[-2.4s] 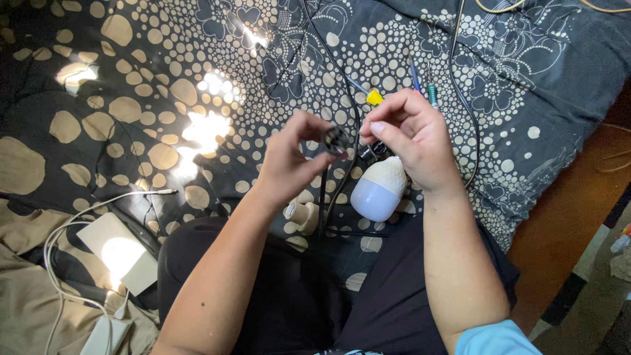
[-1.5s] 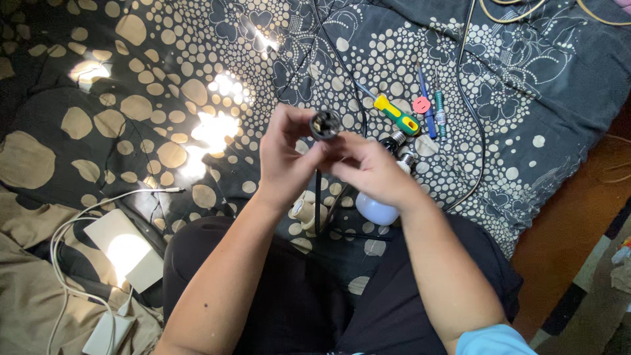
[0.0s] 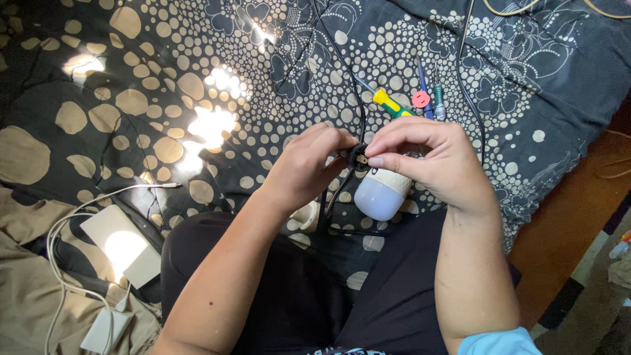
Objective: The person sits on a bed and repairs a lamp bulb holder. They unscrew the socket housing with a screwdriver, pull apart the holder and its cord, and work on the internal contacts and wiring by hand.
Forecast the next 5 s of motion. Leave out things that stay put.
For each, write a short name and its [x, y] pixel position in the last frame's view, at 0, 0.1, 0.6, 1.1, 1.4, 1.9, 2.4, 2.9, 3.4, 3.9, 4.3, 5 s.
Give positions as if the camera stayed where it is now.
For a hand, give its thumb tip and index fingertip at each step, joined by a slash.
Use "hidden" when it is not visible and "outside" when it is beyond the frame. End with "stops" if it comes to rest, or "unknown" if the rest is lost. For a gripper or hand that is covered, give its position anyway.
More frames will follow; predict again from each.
right hand: [375, 166]/[373, 152] [376, 165]/[374, 152] [374, 159]/[376, 138] [369, 165]/[374, 150] [367, 160]/[372, 148] [373, 160]/[372, 148] [372, 155]/[368, 142] [381, 162]/[373, 154] [374, 157]/[374, 151] [364, 151]/[364, 144] [363, 159]/[364, 152] [362, 158]/[364, 154]

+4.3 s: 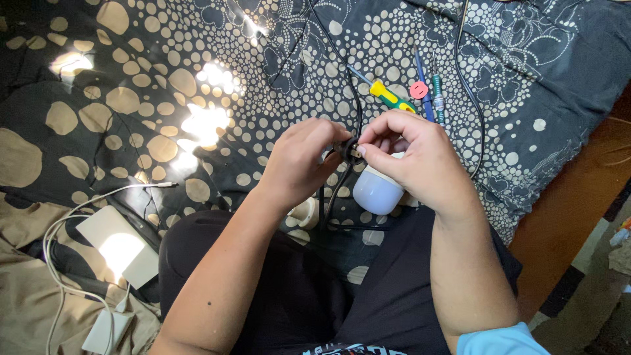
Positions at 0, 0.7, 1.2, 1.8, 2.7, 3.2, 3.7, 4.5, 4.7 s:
black corded bulb holder: [350, 151] [350, 151] [350, 147] [345, 146] [346, 144] [342, 139] [346, 135] [345, 129] [349, 135]
green and yellow screwdriver: [386, 97] [386, 97] [386, 97] [386, 97] [480, 87] [458, 165] [429, 174] [440, 179] [458, 159]
left hand: [342, 154]/[340, 138] [342, 163]/[341, 142] [340, 161]/[338, 135] [332, 158]/[334, 138] [338, 158]/[338, 134] [340, 154]/[333, 125] [342, 149]/[338, 122] [347, 143]/[342, 112] [345, 147]/[345, 118]
right hand: [360, 152]/[362, 145] [360, 151]/[362, 147] [390, 126]/[380, 122] [438, 91]/[433, 88] [486, 95]/[516, 85] [471, 167]/[523, 147] [430, 171]/[473, 160] [445, 176]/[502, 167] [471, 154]/[516, 150]

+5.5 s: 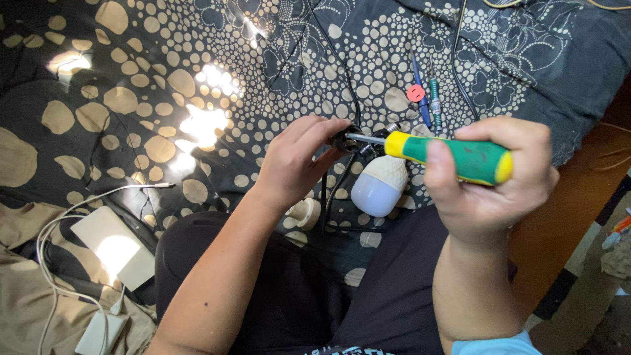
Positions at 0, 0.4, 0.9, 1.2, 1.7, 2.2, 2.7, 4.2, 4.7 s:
green and yellow screwdriver: [431, 153] [415, 141] [412, 127] [404, 130] [406, 133] [404, 137] [403, 141] [382, 126] [399, 147]
left hand: [342, 152]/[345, 122] [336, 149]/[340, 122] [341, 153]/[348, 122] [332, 147]/[335, 122] [332, 152]/[336, 129] [332, 155]/[334, 130] [330, 155]/[339, 130] [328, 154]/[343, 124] [337, 153]/[350, 124]
right hand: [433, 137]/[472, 138] [433, 152]/[466, 99] [443, 129]/[446, 93] [428, 128]/[431, 101] [437, 120]/[433, 89] [437, 135]/[442, 88] [426, 141]/[430, 92] [394, 147]/[406, 100] [383, 148]/[445, 153]

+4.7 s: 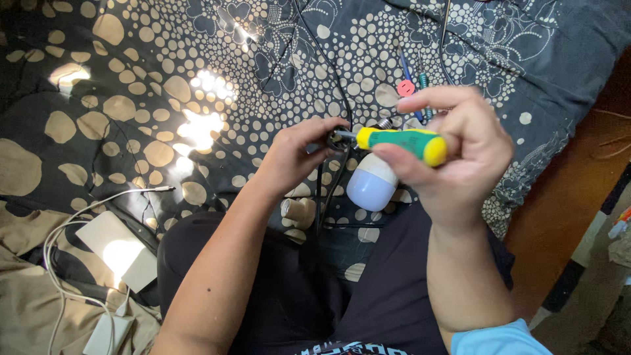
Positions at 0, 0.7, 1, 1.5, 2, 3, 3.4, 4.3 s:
black corded bulb holder: [338, 139] [349, 143] [350, 140] [344, 134] [336, 140] [335, 152] [334, 151] [330, 149]
green and yellow screwdriver: [392, 142] [390, 141] [400, 133] [411, 126] [392, 130] [389, 138] stops
left hand: [336, 153]/[347, 123] [344, 155]/[358, 123] [345, 154]/[359, 121] [342, 150]/[354, 120] [350, 153]/[341, 128] [337, 163]/[337, 139] [334, 160]/[337, 136] [332, 159]/[332, 135]
right hand: [378, 144]/[440, 146] [394, 159]/[426, 114] [396, 151]/[422, 107] [420, 123]/[453, 116] [418, 122]/[419, 90] [416, 140]/[413, 80] [424, 129]/[419, 89] [416, 125]/[429, 83]

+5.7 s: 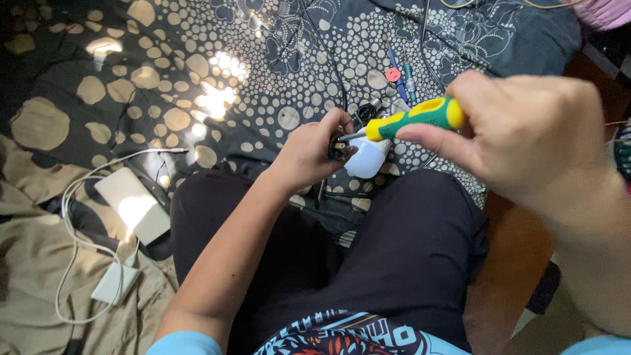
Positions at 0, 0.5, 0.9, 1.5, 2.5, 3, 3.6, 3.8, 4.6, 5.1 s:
black corded bulb holder: [339, 147] [324, 154] [324, 154] [325, 152] [321, 141] [320, 150] [328, 160] [327, 158] [322, 149] [323, 151]
green and yellow screwdriver: [402, 122] [366, 162] [370, 147] [368, 156] [373, 146] [339, 129] [343, 148] [343, 131] [328, 119] [337, 123]
left hand: [355, 154]/[347, 129] [340, 163]/[335, 147] [326, 163]/[333, 147] [334, 162]/[340, 143] [340, 146]/[336, 130] [348, 170]/[330, 151] [354, 179]/[348, 156] [354, 176]/[339, 159] [354, 162]/[337, 147] [355, 161]/[346, 141]
right hand: [420, 145]/[460, 108] [410, 174]/[382, 156] [378, 146]/[384, 154] [390, 165]/[394, 145] [385, 162]/[379, 108] [374, 143]/[331, 100] [346, 174]/[390, 136] [342, 158]/[356, 113] [334, 140]/[353, 95] [343, 150]/[379, 117]

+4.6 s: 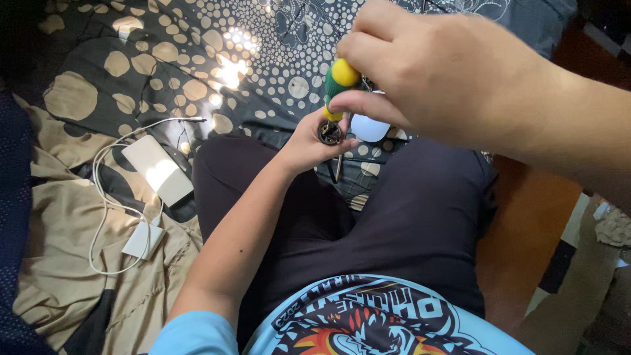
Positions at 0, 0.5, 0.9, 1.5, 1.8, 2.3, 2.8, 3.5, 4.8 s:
green and yellow screwdriver: [337, 87] [345, 95] [351, 103] [337, 103] [344, 93] [343, 88] [339, 90] [349, 84] [343, 113]
left hand: [361, 144]/[344, 130] [361, 143]/[352, 124] [361, 142]/[356, 118] [357, 141]/[355, 117] [362, 138]/[361, 109] [361, 140]/[346, 128] [358, 134]/[342, 120] [352, 127]/[347, 102] [357, 135]/[351, 123]
right hand: [343, 107]/[360, 62] [352, 120]/[386, 86] [352, 120]/[359, 72] [351, 124]/[353, 91] [334, 117]/[361, 76] [341, 107]/[379, 75] [359, 107]/[332, 61] [346, 98]/[383, 68] [368, 114]/[349, 97]

